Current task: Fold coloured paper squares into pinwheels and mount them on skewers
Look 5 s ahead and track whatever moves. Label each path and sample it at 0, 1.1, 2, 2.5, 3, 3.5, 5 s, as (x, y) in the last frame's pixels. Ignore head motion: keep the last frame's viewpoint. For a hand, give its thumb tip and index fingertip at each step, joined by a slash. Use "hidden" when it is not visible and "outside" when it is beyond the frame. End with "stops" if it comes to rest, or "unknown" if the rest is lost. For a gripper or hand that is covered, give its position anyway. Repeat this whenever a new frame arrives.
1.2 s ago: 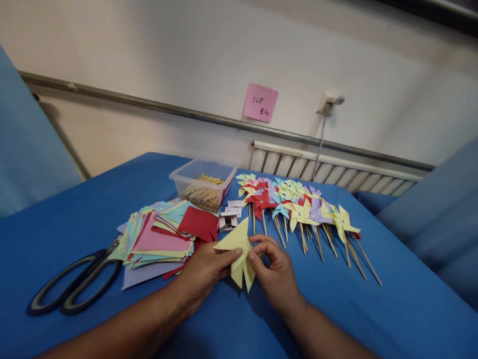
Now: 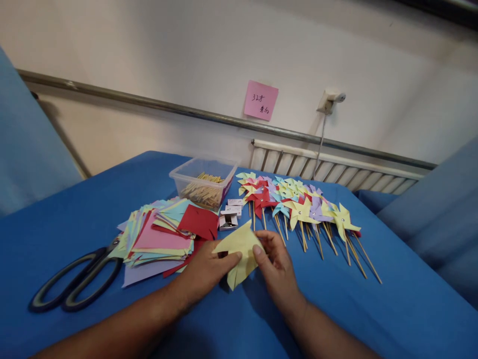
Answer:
yellow paper pinwheel without a stick: (240, 252) (234, 244) (239, 248) (240, 250) (241, 270) (252, 248) (233, 242)
left hand: (247, 256)/(249, 256) (236, 242)/(243, 239) (245, 252)/(241, 256) (245, 256)/(244, 255) (244, 277)/(253, 268) (247, 252)/(251, 248) (231, 239)/(236, 230)
right hand: (255, 249)/(255, 239) (239, 278)/(232, 264) (252, 256)/(250, 261) (251, 252)/(254, 242) (241, 267)/(246, 249) (258, 243)/(259, 234) (242, 270)/(234, 260)

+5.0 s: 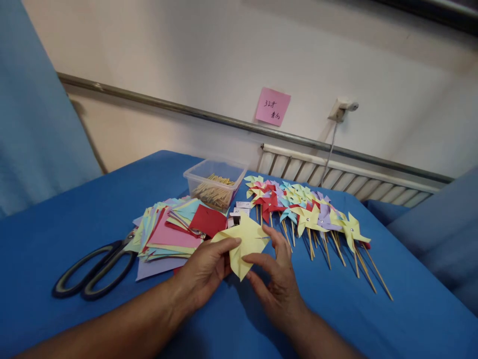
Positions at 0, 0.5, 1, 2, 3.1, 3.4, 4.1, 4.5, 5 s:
yellow paper pinwheel without a stick: (243, 242) (249, 249) (246, 255) stops
left hand: (242, 240)/(246, 231) (253, 251)/(256, 245) (255, 255)/(251, 258) (254, 257)/(248, 259) (254, 257)/(252, 259) (255, 257)/(253, 258) (256, 252)/(254, 251) stops
right hand: (252, 271)/(245, 260) (255, 262)/(256, 267) (255, 260)/(258, 269) (255, 263)/(258, 271) (254, 262)/(256, 270) (254, 262)/(255, 268) (259, 260)/(258, 266) (260, 260)/(259, 267) (261, 255)/(262, 255)

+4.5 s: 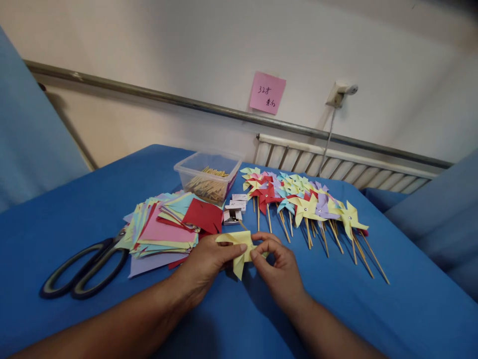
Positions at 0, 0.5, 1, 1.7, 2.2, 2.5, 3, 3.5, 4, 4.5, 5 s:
yellow paper pinwheel without a stick: (241, 247) (243, 249) (245, 273) (258, 241) (262, 232) (245, 222) (243, 229) (249, 233) (250, 236) (249, 234) (251, 238)
left hand: (250, 246)/(248, 245) (249, 247)/(250, 244) (248, 277)/(254, 271) (259, 243)/(262, 241) (265, 229)/(264, 233) (246, 219)/(246, 215) (244, 227)/(246, 221) (253, 235)/(253, 235) (255, 238)/(250, 243) (253, 233)/(249, 243) (255, 238)/(252, 245)
right hand: (255, 253)/(254, 260) (256, 248)/(257, 248) (245, 267)/(248, 251) (262, 236)/(267, 233) (271, 227)/(271, 222) (263, 238)/(270, 213) (249, 255)/(244, 252) (256, 244)/(256, 249) (258, 241)/(257, 248) (259, 244)/(258, 248) (257, 240)/(264, 229)

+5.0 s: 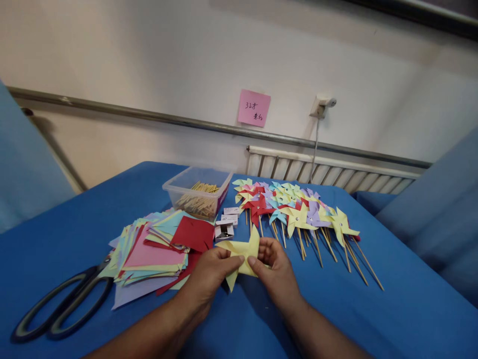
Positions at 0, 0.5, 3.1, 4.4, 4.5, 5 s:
yellow paper pinwheel without a stick: (243, 256) (246, 262) (219, 228) (221, 229) (222, 230) (225, 231)
left hand: (247, 256)/(245, 263) (253, 262)/(247, 262) (217, 227)/(217, 233) (219, 228)/(215, 239) (220, 229)/(216, 240) (223, 230)/(220, 240)
right hand: (249, 258)/(255, 246) (249, 257)/(254, 248) (228, 234)/(224, 231) (250, 262)/(246, 257) (252, 258)/(249, 260) (249, 258)/(246, 262)

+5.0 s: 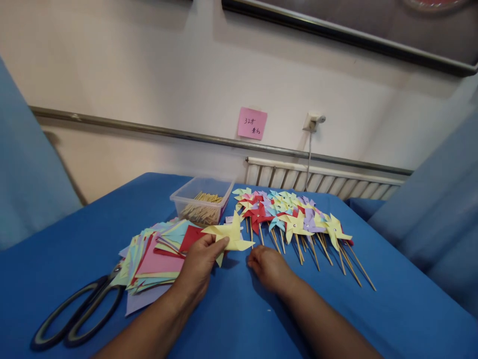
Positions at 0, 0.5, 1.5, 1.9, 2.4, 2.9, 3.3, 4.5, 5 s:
small metal thumbtack: (249, 266) (248, 270) (239, 276) (238, 278) (240, 271) hidden hidden hidden hidden
right hand: (252, 263)/(249, 268) (256, 267)/(250, 271) (252, 276)/(244, 279) (243, 280)/(240, 280) (243, 270)/(243, 272) (247, 266)/(247, 269) (250, 263)/(249, 269) (255, 265)/(252, 268) (255, 266)/(249, 264)

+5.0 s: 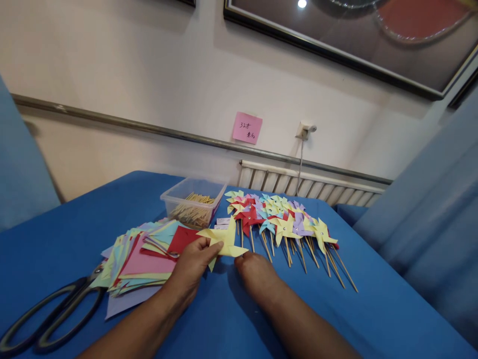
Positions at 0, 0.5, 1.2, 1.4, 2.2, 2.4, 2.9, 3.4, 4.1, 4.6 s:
small metal thumbtack: hidden hidden hidden hidden (246, 249) (243, 249) (233, 255) stops
left hand: (226, 242)/(220, 249) (226, 242)/(219, 251) (225, 241)/(222, 248) (225, 242)/(217, 250) (225, 246)/(220, 252) (226, 248)/(221, 254) (232, 253)/(228, 258) (232, 253)/(227, 260) (230, 254)/(229, 258) (230, 255)/(231, 256)
right hand: (245, 268)/(239, 268) (244, 269)/(239, 268) (242, 264)/(236, 264) (245, 256)/(240, 254) (248, 248)/(245, 249) (245, 250)/(243, 249) (236, 257)/(235, 259) (237, 257)/(236, 261) (235, 257)/(234, 260) (234, 258)/(234, 263)

